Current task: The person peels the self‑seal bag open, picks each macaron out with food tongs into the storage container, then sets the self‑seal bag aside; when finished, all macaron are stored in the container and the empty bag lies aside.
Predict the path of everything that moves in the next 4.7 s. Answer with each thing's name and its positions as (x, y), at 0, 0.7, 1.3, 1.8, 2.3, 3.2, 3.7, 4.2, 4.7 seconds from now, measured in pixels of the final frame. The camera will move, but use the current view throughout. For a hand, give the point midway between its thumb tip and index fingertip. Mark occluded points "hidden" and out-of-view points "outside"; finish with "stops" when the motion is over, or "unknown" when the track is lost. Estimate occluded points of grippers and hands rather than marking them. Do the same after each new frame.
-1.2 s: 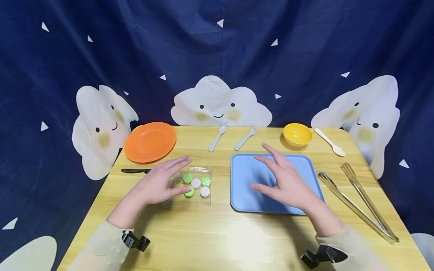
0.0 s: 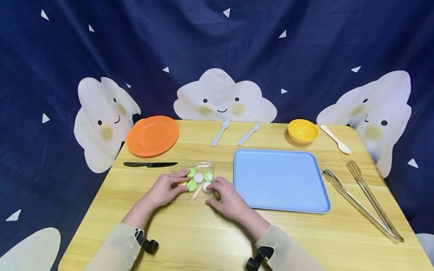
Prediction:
right hand: (204, 197) (205, 196) (205, 192) (216, 187) (210, 180) (214, 173) (221, 171) (222, 175) (264, 170)

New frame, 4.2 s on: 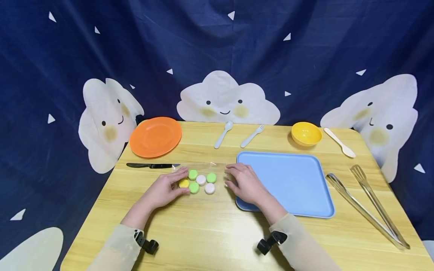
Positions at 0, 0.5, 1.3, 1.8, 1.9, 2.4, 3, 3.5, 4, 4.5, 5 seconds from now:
metal food tongs: (368, 206) (368, 206) (368, 206) (367, 204) (367, 204) (368, 198) (339, 176) (293, 173) (269, 174) (248, 176) (238, 177)
right hand: (224, 177) (267, 173) (350, 177) (369, 201) (367, 204) (366, 203) (338, 184) (294, 177) (270, 177) (250, 179) (240, 179)

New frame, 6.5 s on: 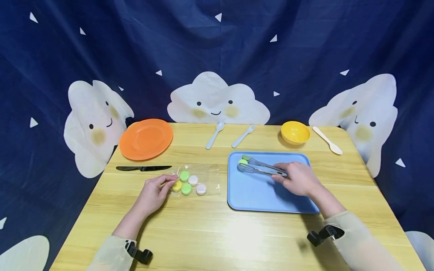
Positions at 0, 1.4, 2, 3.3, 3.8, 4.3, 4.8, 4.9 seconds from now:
metal food tongs: (268, 169) (238, 179) (226, 185) (258, 174) (286, 170) (294, 171) (288, 171) (281, 172)
pale pink macaron: (201, 189) (201, 189) (201, 189) (231, 171) (259, 162) (268, 165) stops
right hand: (272, 172) (242, 183) (229, 187) (261, 178) (290, 175) (299, 175) (291, 177) (284, 178)

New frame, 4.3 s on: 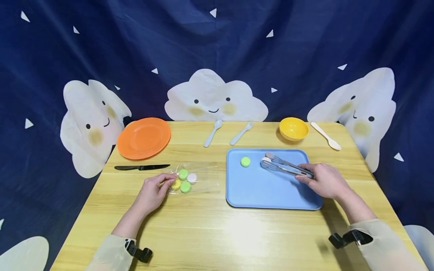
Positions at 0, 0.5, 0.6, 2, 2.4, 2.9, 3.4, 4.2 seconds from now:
metal food tongs: (292, 168) (286, 168) (279, 169) (221, 177) (216, 176) (220, 177) (235, 175) (282, 167)
pale pink macaron: (192, 178) (192, 178) (192, 178) (192, 178) (192, 177) (195, 176) (210, 173) (254, 159)
right hand: (297, 172) (289, 174) (282, 174) (227, 181) (222, 181) (224, 179) (243, 182) (288, 176)

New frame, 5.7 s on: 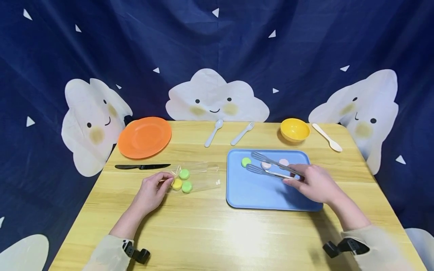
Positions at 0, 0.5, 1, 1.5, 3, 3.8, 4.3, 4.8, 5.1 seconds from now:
metal food tongs: (279, 169) (247, 175) (230, 177) (213, 179) (243, 174) (273, 181) (271, 179) (245, 176) (231, 177)
green macaron: (186, 187) (186, 187) (186, 187) (186, 187) (216, 174) (245, 179) stops
right hand: (284, 178) (252, 180) (234, 180) (220, 181) (251, 180) (279, 185) (276, 187) (251, 182) (236, 182)

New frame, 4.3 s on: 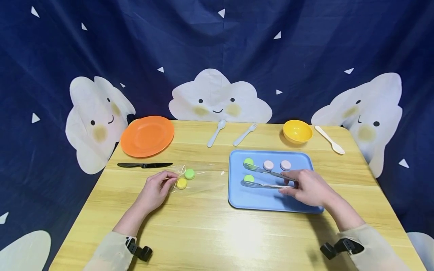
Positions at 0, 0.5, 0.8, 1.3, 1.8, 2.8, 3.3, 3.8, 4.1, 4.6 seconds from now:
metal food tongs: (273, 180) (248, 177) (234, 177) (218, 175) (213, 174) (244, 177) (274, 179) (296, 187) (297, 188) (279, 180)
green macaron: (189, 174) (189, 174) (189, 174) (189, 174) (189, 173) (218, 174) (248, 174) (268, 178) stops
right hand: (279, 188) (254, 182) (238, 182) (224, 181) (221, 181) (251, 184) (283, 189) (304, 196) (304, 198) (285, 189)

